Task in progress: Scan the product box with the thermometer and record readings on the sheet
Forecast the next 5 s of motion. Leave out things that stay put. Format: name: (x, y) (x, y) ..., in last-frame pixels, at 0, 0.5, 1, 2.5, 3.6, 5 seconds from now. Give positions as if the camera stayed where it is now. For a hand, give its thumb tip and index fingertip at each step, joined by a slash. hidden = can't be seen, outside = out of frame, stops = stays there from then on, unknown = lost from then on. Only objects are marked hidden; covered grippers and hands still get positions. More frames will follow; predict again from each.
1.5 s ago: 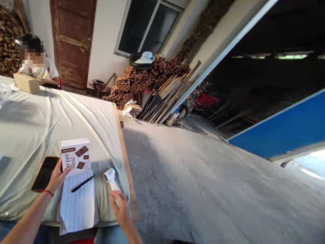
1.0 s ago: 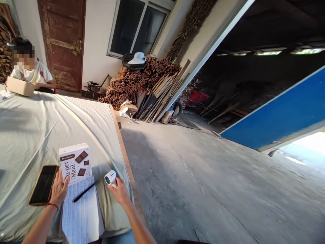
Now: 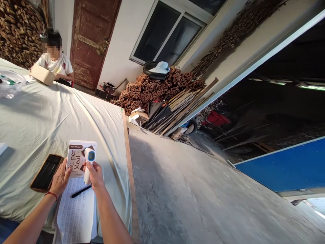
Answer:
white and blue infrared thermometer: (89, 161) (89, 161) (105, 168) (117, 183) stops
black pen: (81, 191) (81, 191) (81, 191) (106, 201) stops
white Super Meal product box: (81, 158) (81, 158) (83, 158) (90, 158) stops
left hand: (69, 168)/(68, 159) (73, 170)/(68, 158) (77, 173)/(69, 157) (82, 177)/(74, 159) stops
right hand: (86, 162)/(85, 167) (87, 161)/(84, 165) (100, 169)/(100, 171) (95, 194)/(94, 196) (94, 196)/(93, 198) (95, 195)/(95, 199)

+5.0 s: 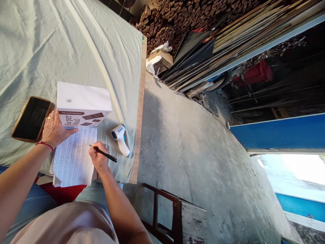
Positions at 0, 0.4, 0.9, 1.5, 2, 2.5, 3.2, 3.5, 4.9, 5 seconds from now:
white and blue infrared thermometer: (120, 138) (120, 138) (120, 138) (120, 138) (111, 124) (103, 125) (86, 127) (101, 142) (121, 142) (121, 142)
black pen: (104, 153) (105, 153) (112, 160) (97, 142) stops
white Super Meal product box: (83, 106) (83, 106) (84, 105) (79, 104) (78, 106) (76, 106) (76, 104) (74, 101) (81, 107) (81, 107)
left hand: (77, 129)/(63, 107) (76, 129)/(63, 110) (72, 125)/(64, 108) (63, 118)/(61, 108) (62, 119)/(60, 108) (61, 119)/(60, 109) (67, 121)/(60, 109) (65, 118)/(61, 108) (74, 125)/(62, 109) (74, 125)/(61, 109)
right hand: (92, 147)/(92, 151) (94, 147)/(93, 151) (106, 146)/(102, 143) (102, 145)/(105, 148) (104, 130)/(103, 133) unknown

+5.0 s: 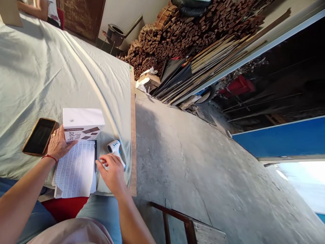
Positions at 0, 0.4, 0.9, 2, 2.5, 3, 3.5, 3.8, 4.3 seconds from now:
black pen: (96, 155) (101, 154) (108, 164) stops

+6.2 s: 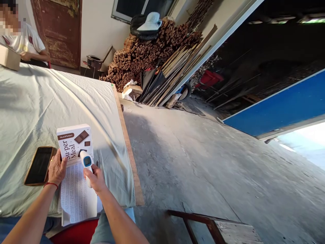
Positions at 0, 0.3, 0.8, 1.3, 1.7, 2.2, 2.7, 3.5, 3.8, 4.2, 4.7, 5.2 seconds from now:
white and blue infrared thermometer: (87, 163) (87, 162) (87, 160) (93, 168) (110, 159) (111, 164) stops
black pen: hidden hidden hidden (104, 165) (104, 165) (102, 178) (101, 180) (100, 184) (100, 184) (100, 184) (104, 184) (104, 182)
white Super Meal product box: (75, 144) (75, 143) (74, 143) (74, 143) (76, 143) (81, 145) stops
left hand: (66, 156)/(66, 151) (69, 158)/(65, 150) (70, 158)/(64, 149) (72, 159)/(65, 149) (73, 159)/(65, 150) (75, 162)/(66, 150) (80, 166)/(66, 150) stops
right hand: (83, 169)/(85, 175) (82, 166)/(85, 171) (82, 163)/(84, 168) (89, 171)/(88, 178) (109, 165)/(112, 160) (101, 174)/(99, 168) unknown

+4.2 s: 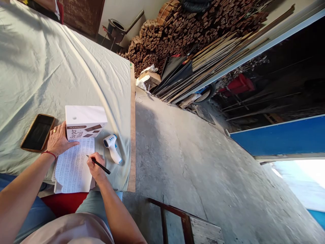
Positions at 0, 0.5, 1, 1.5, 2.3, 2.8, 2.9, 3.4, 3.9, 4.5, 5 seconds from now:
black pen: (99, 164) (103, 165) (104, 163) (105, 162) (102, 162) (101, 162) (101, 162) (102, 162) (102, 162) (103, 162) (108, 163)
right hand: (89, 158)/(88, 161) (93, 157)/(92, 156) (92, 157)/(91, 158) (92, 157)/(92, 158) (90, 157)/(89, 159) (90, 156)/(89, 159) (90, 156)/(89, 159) (91, 157)/(89, 160) (90, 157)/(89, 159) (91, 157)/(90, 159) (97, 155)/(95, 156)

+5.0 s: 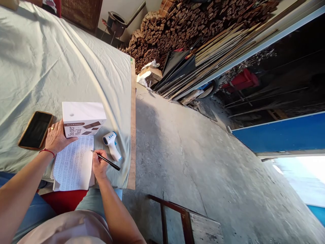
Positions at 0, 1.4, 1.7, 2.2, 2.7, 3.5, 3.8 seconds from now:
black pen: (106, 161) (101, 160) stops
right hand: (95, 153)/(93, 154) (90, 154)/(89, 156) stops

